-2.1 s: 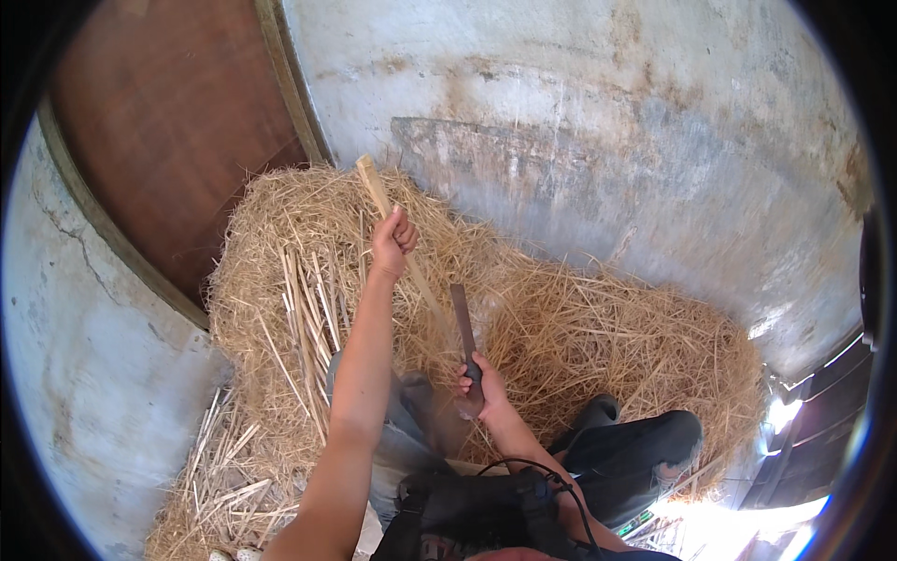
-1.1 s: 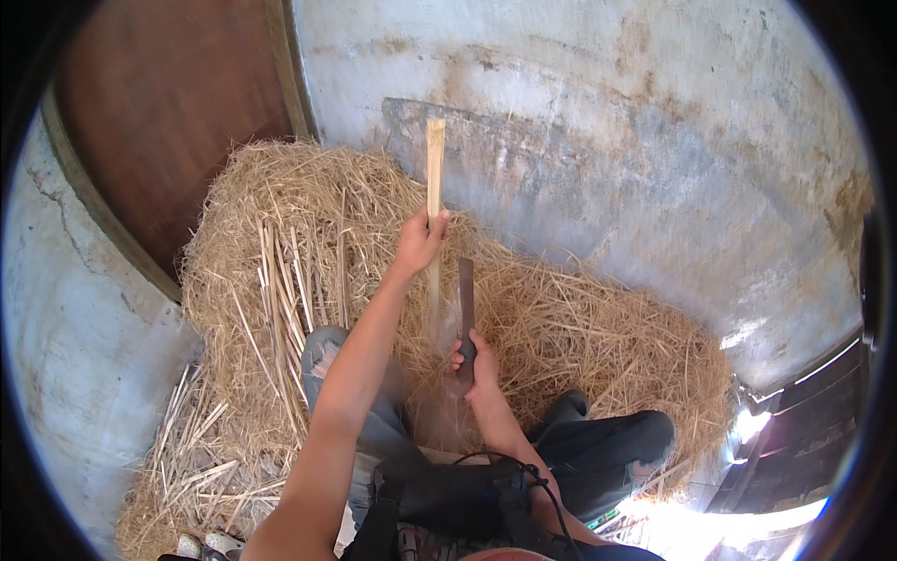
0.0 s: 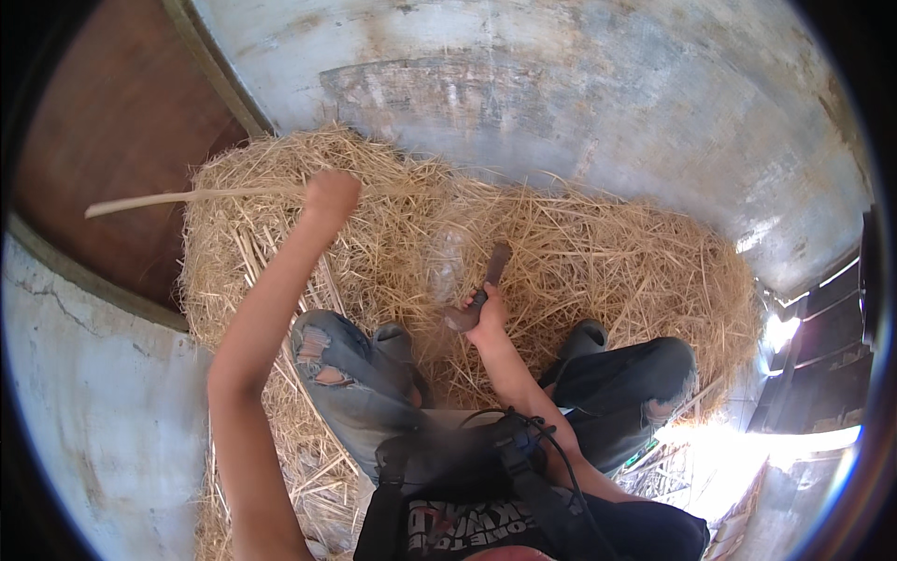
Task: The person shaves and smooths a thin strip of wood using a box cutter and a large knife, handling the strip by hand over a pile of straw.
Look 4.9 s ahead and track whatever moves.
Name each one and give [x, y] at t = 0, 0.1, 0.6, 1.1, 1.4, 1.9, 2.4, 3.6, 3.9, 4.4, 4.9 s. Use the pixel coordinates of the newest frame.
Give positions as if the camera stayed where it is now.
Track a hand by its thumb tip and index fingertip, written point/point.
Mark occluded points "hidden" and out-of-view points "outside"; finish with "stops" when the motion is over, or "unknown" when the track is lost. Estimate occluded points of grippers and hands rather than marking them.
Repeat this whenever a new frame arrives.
flat bamboo strip: [245, 192] [266, 184] [316, 188] [349, 205] [373, 189] [361, 199] [389, 193] [383, 180] [387, 182] [396, 186] [381, 190]
large dark knife: [488, 285] [487, 284] [466, 297] [477, 288] [467, 285] [452, 323] [455, 320] [459, 312] [459, 313] [469, 289] [470, 278]
left hand: [341, 193]/[343, 187] [350, 227]/[348, 225] [390, 244]/[386, 241] [399, 265]/[396, 262] [404, 260]/[401, 257] [400, 263]/[399, 259] [467, 247]/[474, 227] [380, 145]/[379, 146] [387, 148]/[385, 149] [396, 152]/[392, 152] [378, 156]/[375, 153]
right hand: [484, 282]/[479, 287] [477, 287]/[476, 286] [461, 313]/[468, 289] [476, 309]/[482, 284] [468, 307]/[475, 280] [459, 346]/[462, 324] [463, 348]/[464, 328] [459, 328]/[460, 311] [459, 326]/[461, 306] [460, 326]/[473, 302] [459, 311]/[471, 289]

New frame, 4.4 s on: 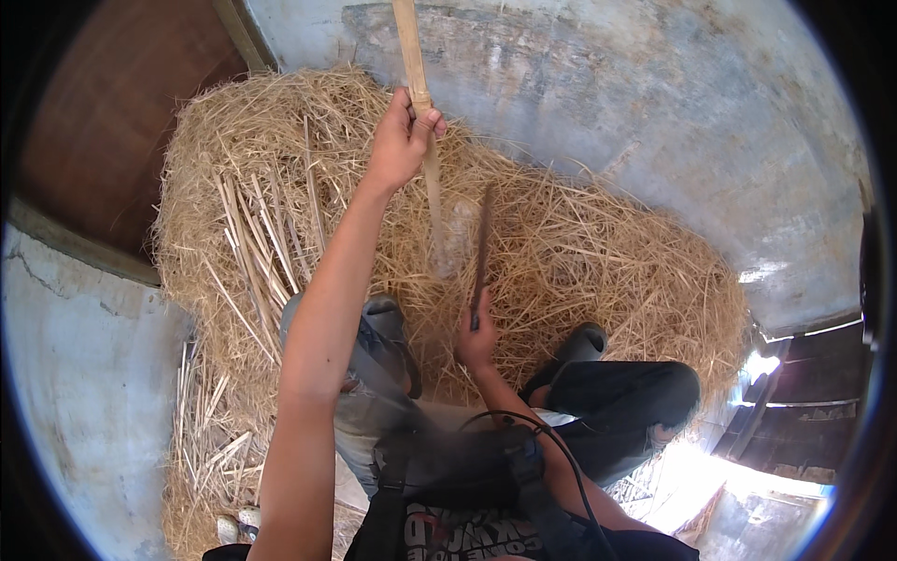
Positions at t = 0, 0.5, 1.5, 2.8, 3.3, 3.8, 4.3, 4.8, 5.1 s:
flat bamboo strip: [428, 151] [408, 153] [394, 153] [369, 175] [351, 180] [379, 162] [361, 182] [357, 178] [357, 169]
large dark knife: [479, 273] [483, 263] [469, 284] [457, 310] [462, 309] [467, 308] [464, 310] [469, 266] [463, 296]
left hand: [436, 111]/[430, 110] [412, 111]/[408, 107] [387, 97]/[400, 109] [310, 111]/[351, 145] [277, 109]/[330, 137] [323, 97]/[376, 134] [299, 134]/[349, 160] [308, 136]/[354, 150] [304, 134]/[349, 150]
right hand: [464, 313]/[481, 289] [467, 297]/[482, 275] [461, 308]/[477, 285] [460, 337]/[465, 315] [462, 330]/[468, 312] [463, 327]/[470, 311] [462, 326]/[468, 309] [458, 303]/[474, 280] [458, 315]/[470, 291]

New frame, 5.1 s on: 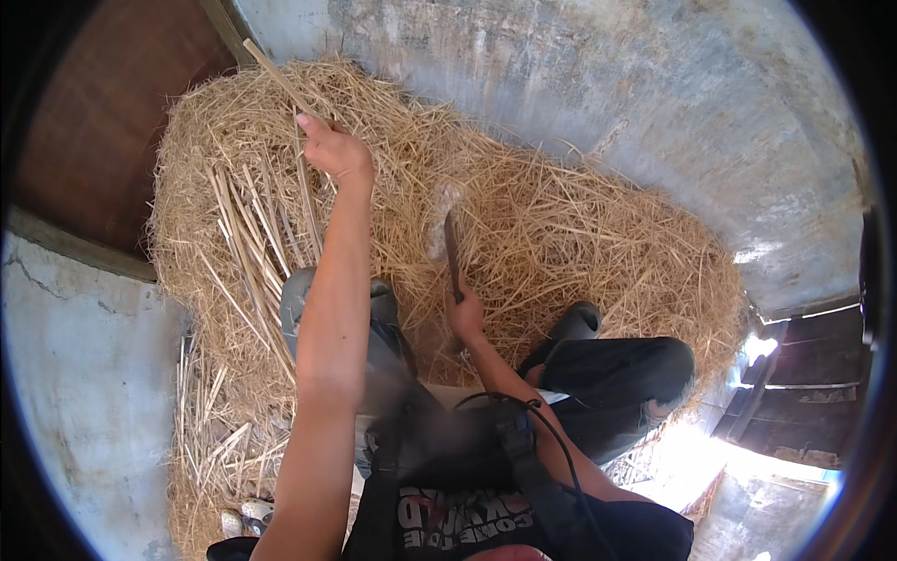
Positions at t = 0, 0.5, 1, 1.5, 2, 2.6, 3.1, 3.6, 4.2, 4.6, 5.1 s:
flat bamboo strip: [345, 151] [350, 157] [358, 167] [359, 168] [370, 157] [357, 158] [356, 164] [348, 166] [345, 168] [343, 170] [341, 174]
large dark knife: [455, 278] [453, 290] [448, 287] [449, 286] [473, 251] [463, 245] [473, 237] [452, 256] [466, 247] stops
left hand: [292, 120]/[336, 134] [289, 123]/[331, 132] [297, 114]/[338, 154] [327, 112]/[357, 139] [351, 112]/[371, 145] [317, 115]/[342, 153] [350, 114]/[346, 155] [341, 117]/[335, 159] [343, 129]/[333, 162] [345, 138]/[333, 165] [339, 138]/[329, 164]
right hand: [451, 296]/[463, 272] [453, 298]/[461, 276] [448, 303]/[456, 279] [450, 305]/[455, 282] [463, 275]/[480, 254] [451, 277]/[466, 254] [459, 272]/[474, 249] [450, 288]/[460, 263] stops

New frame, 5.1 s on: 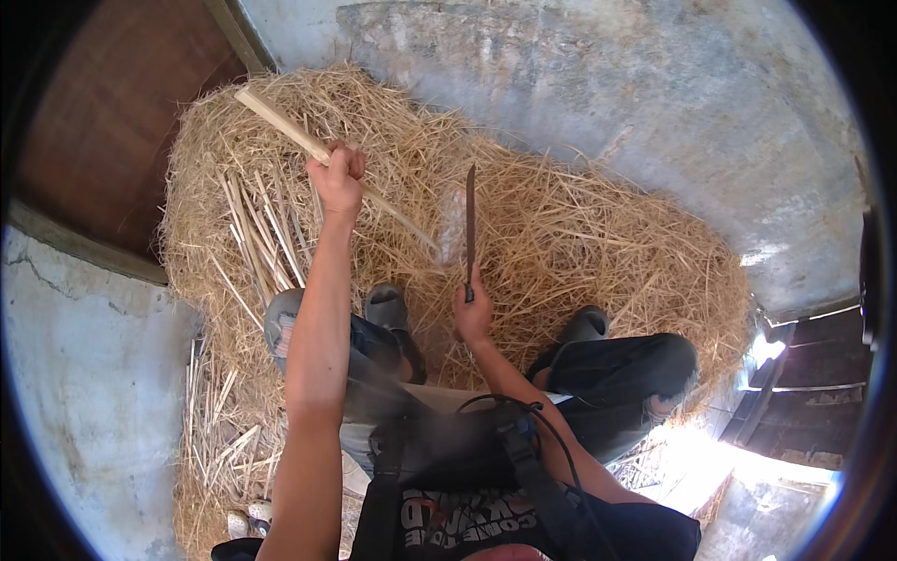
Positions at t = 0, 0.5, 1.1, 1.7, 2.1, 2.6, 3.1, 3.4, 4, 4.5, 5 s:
flat bamboo strip: [353, 180] [346, 179] [361, 171] [370, 156] [365, 146] [371, 143] [365, 155] [356, 166] [346, 169] stops
large dark knife: [469, 252] [461, 267] [456, 279] [449, 289] [458, 244] [453, 292] [450, 296] [460, 269] [452, 259] [451, 277] [452, 288]
left hand: [352, 145]/[341, 170] [332, 134]/[337, 154] [345, 120]/[366, 152] [360, 108]/[381, 136] [363, 104]/[381, 130] [363, 101]/[380, 128] [356, 103]/[374, 129] [328, 115]/[347, 137] [319, 122]/[339, 144] [317, 124]/[337, 144] [323, 117]/[343, 138]
right hand: [460, 290]/[477, 266] [457, 299]/[472, 276] [454, 299]/[465, 276] [446, 305]/[455, 288] [450, 281]/[463, 260] [449, 310]/[455, 296] [452, 309]/[462, 289] [451, 299]/[465, 279] [445, 295]/[457, 271] [446, 295]/[451, 281] [446, 305]/[458, 285]

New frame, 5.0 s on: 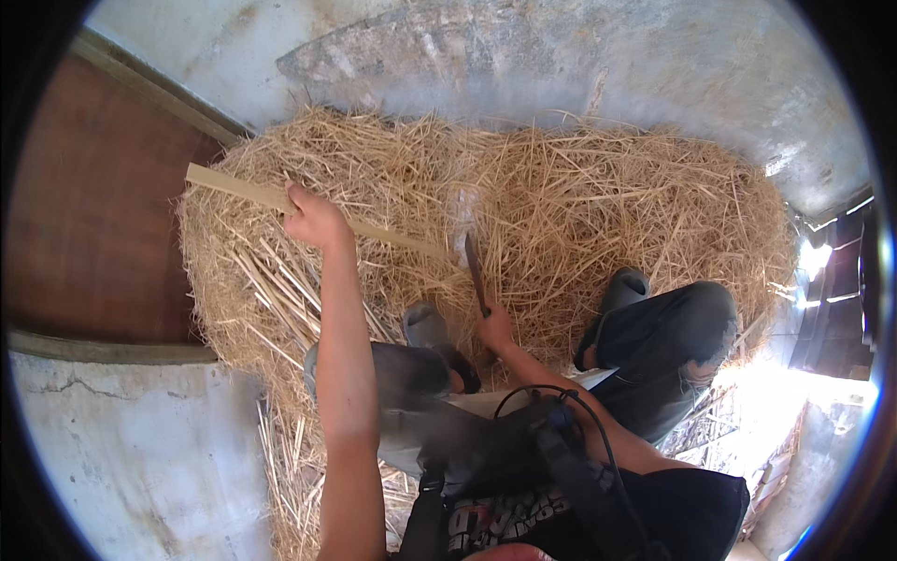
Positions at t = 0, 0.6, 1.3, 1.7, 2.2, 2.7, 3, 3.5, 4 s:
flat bamboo strip: [327, 217] [328, 224] [323, 235] [329, 234] [326, 232] [327, 235] [331, 234] [336, 226] [322, 240]
large dark knife: [479, 290] [483, 278] [467, 261] [460, 264] [470, 259] [463, 272] [473, 290] [474, 287] [475, 280]
left hand: [288, 184]/[315, 195] [288, 187]/[315, 200] [287, 199]/[313, 211] [292, 198]/[316, 209] [288, 200]/[312, 215] [291, 203]/[312, 215] [293, 197]/[316, 210] [294, 194]/[319, 211] [289, 202]/[317, 212]
right hand: [478, 309]/[485, 286] [483, 308]/[491, 284] [470, 306]/[476, 278] [466, 300]/[470, 273] [474, 300]/[479, 270] [468, 311]/[472, 281] [475, 314]/[481, 285] stops

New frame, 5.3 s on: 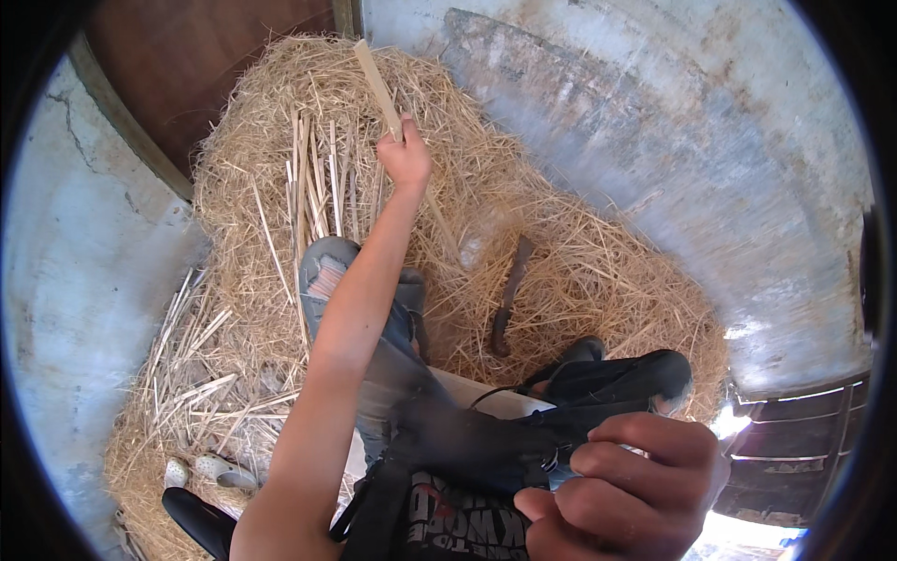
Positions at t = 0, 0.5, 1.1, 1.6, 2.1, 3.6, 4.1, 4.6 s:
flat bamboo strip: [412, 171] [414, 164] [420, 159] [412, 159] [426, 152] [567, 224] [551, 226] [553, 230]
left hand: [408, 116]/[420, 141] [411, 116]/[422, 138] [434, 124]/[420, 138] [425, 123]/[416, 139] [360, 104]/[373, 140] [331, 234]/[362, 252] [331, 230]/[374, 182] [263, 243]/[278, 206]
right hand: [545, 487]/[578, 522] [576, 461]/[592, 492] [598, 448]/[636, 502] [619, 402]/[660, 421] [636, 247]/[639, 248] [621, 220]/[616, 216] [654, 219]/[644, 219] [667, 220]/[659, 223]

